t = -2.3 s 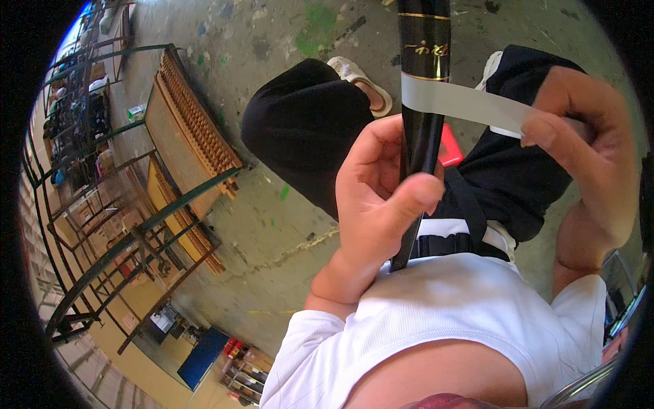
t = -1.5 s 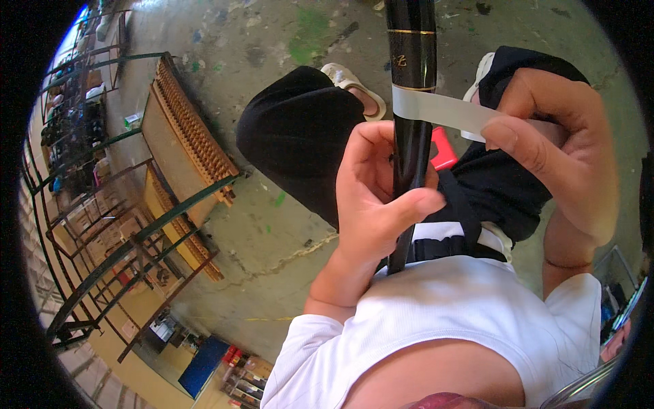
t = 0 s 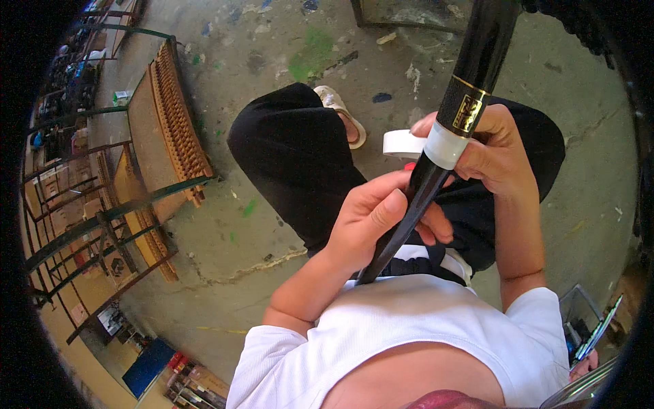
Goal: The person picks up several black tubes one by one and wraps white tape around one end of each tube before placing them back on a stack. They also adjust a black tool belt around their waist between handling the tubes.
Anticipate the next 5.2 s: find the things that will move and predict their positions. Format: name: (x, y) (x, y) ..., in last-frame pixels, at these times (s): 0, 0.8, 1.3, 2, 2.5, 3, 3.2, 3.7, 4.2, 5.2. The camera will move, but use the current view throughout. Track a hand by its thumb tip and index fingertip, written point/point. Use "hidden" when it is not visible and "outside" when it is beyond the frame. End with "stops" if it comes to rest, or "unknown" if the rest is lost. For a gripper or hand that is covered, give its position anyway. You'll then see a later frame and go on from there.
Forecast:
black tube with gold markings: (446, 143) (431, 134) (429, 125) (448, 102) (454, 100) (439, 93) (462, 112) (443, 92) (447, 91) (447, 97)
white tape roll: (411, 144) (398, 137) (407, 125) (418, 113) (430, 105) (476, 115) (430, 121) (472, 115) (475, 120) (478, 130)
left hand: (413, 205)/(423, 178) (398, 202)/(407, 163) (422, 214)/(386, 171) (429, 217)/(398, 144) (427, 215)/(401, 154) (436, 197)/(403, 155) (397, 198)/(441, 200) (431, 193)/(429, 160) (447, 204)/(400, 161) (413, 217)/(389, 160)
right hand: (444, 147)/(422, 124) (430, 153)/(410, 129) (434, 151)/(420, 119) (451, 134)/(428, 102) (452, 131)/(436, 103) (449, 120)/(429, 93) (461, 140)/(432, 114) (450, 123)/(428, 107) (451, 133)/(430, 108) (456, 147)/(440, 122)

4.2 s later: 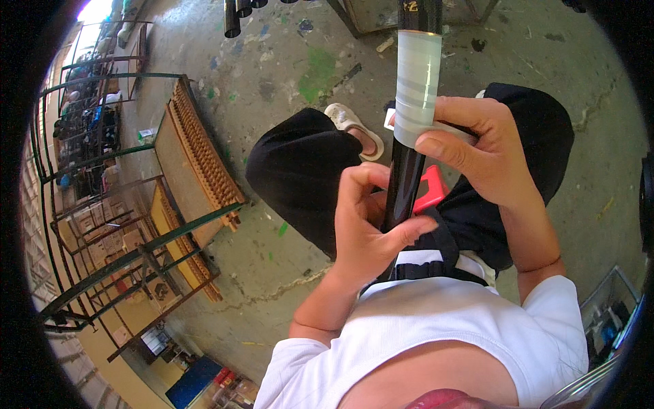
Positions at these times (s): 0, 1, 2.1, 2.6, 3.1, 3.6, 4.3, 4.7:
black tube with gold markings: (416, 102) (415, 109) (389, 116) (375, 104) (309, 42) outside outside outside
white tape roll: (446, 127) (447, 138) (458, 146) (426, 122) (392, 124) hidden hidden hidden
left hand: (433, 214)/(386, 178) (396, 232)/(377, 179) (401, 224)/(408, 163) (393, 209)/(388, 155) (297, 166)/(362, 103) outside unknown
right hand: (418, 148)/(402, 124) (423, 161)/(409, 137) (440, 164)/(435, 159) (419, 131)/(391, 118) (376, 120)/(375, 122) (380, 94)/(377, 92) (392, 91)/(390, 92) (393, 110)/(391, 111)

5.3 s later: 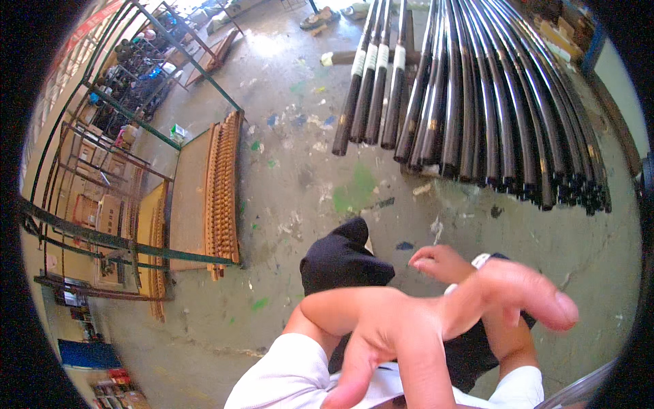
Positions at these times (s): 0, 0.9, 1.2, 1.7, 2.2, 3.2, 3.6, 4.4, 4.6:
white tape roll: hidden hidden hidden (462, 288) (629, 214) hidden hidden hidden (609, 192)
bundle of black tubes: (496, 107) (496, 107) (496, 107) (496, 107) (517, 107) (530, 106) (534, 106) (554, 109) (546, 103)
left hand: (345, 388)/outside (382, 173)/(501, 160) (397, 223)/(497, 201) (446, 163)/(449, 160) (426, 98)/(408, 96) (483, 97)/(464, 106) (463, 88)/(450, 97) (446, 99)/(433, 96) (443, 95)/(440, 100)
right hand: (415, 266)/(411, 265) (426, 263)/(423, 261) (427, 262)/(424, 258) (472, 306)/(456, 302) (635, 190)/(627, 188) (602, 166)/(592, 170) (604, 167)/(590, 168) (613, 166)/(601, 162) (613, 172)/(602, 169)

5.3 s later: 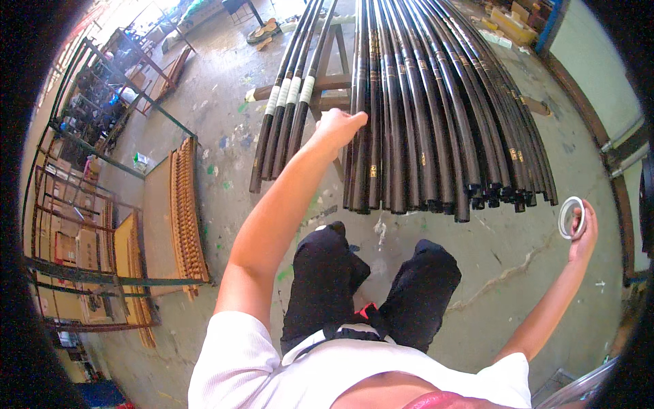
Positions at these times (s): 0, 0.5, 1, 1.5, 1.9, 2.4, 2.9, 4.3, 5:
black tube with gold markings: (358, 102) (339, 111) (289, 223) (349, 273) (351, 267) (337, 269) (336, 275) (364, 285) (366, 288)
white tape roll: (572, 218) (559, 249) (417, 299) (385, 323) (388, 320) (391, 317) (366, 302) (394, 327) (390, 333)
left hand: (363, 120)/(355, 130) (358, 116)/(350, 124) (320, 264)/(309, 269) (372, 342)/(361, 320) (375, 329)/(364, 319) (352, 318)/(341, 292) (340, 317)/(312, 272) (348, 325)/(337, 296) (352, 330)/(344, 299)
right hand: (588, 209)/(584, 200) (581, 250)/(577, 227) (431, 326)/(439, 266) (380, 360)/(407, 314) (380, 349)/(395, 316) (389, 328)/(384, 312) (362, 315)/(366, 310) (363, 312)/(370, 319) (365, 322)/(370, 329)

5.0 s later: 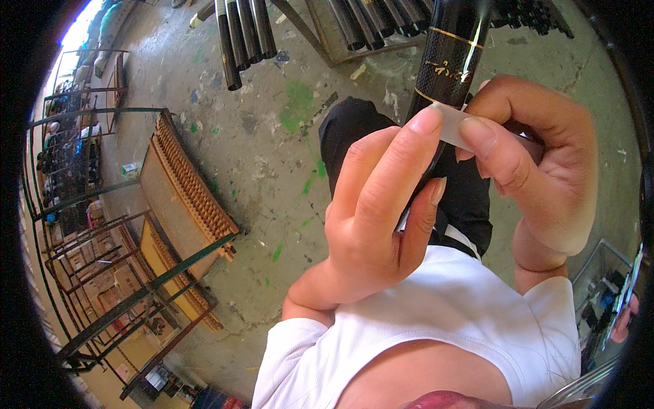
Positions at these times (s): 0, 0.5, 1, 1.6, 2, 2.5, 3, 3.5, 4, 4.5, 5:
black tube with gold markings: (437, 97) (440, 102) (448, 108) (432, 116) (432, 115) (434, 108) (433, 110) (434, 114) (406, 125) (393, 124) (379, 126)
white tape roll: (516, 143) (519, 151) (523, 158) (512, 162) (505, 150) (506, 151) (503, 150) (501, 151) (496, 147) (503, 169) (486, 151)
left hand: (435, 183)/(416, 116) (433, 185)/(425, 130) (442, 191)/(428, 134) (438, 174)/(384, 123) (426, 176)/(445, 140) (418, 166)/(430, 126) (422, 166)/(427, 119) (423, 178)/(417, 123) (410, 189)/(374, 127) (408, 180)/(380, 154) (373, 180)/(383, 148)
right hand: (473, 135)/(476, 152) (477, 139)/(479, 160) (485, 151)/(486, 167) (472, 159)/(479, 163) (457, 141)/(458, 146) (458, 141)/(454, 149) (454, 146)/(454, 151) (452, 144)/(458, 150) (452, 149)/(457, 143) (504, 163)/(512, 168) (471, 140)/(493, 154)

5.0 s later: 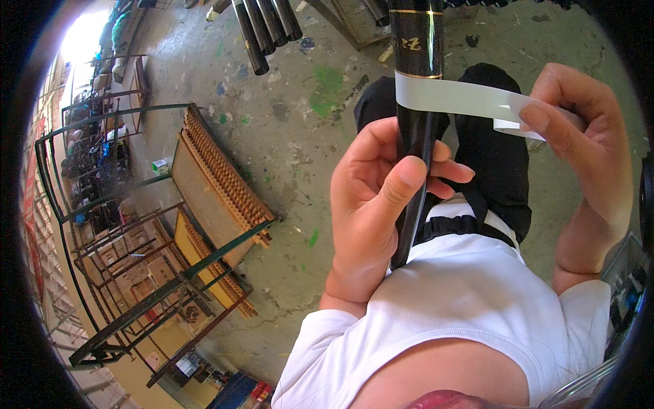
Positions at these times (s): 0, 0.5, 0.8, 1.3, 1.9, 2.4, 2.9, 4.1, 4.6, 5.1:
black tube with gold markings: (419, 97) (424, 96) (434, 95) (429, 99) (456, 104) (455, 99) (470, 112) (486, 77) (486, 74) (477, 65)
white tape roll: (531, 125) (530, 123) (524, 120) (518, 118) (497, 100) (483, 100) (447, 111) (464, 72) stops
left hand: (418, 154)/(423, 123) (434, 163)/(422, 134) (419, 146)/(442, 124) (424, 158)/(432, 130) (450, 158)/(450, 129) (483, 192)/(444, 129) (427, 149)/(479, 165) (469, 178)/(452, 129) (451, 168)/(464, 135) (477, 171)/(438, 122)
right hand: (517, 112)/(538, 129) (524, 116)/(547, 129) (511, 112)/(536, 129) (489, 116)/(518, 127) (467, 113)/(458, 98) (470, 110)/(469, 110) (486, 126)/(462, 99) (499, 95)/(469, 72) (504, 95)/(474, 79) (497, 89)/(469, 62)

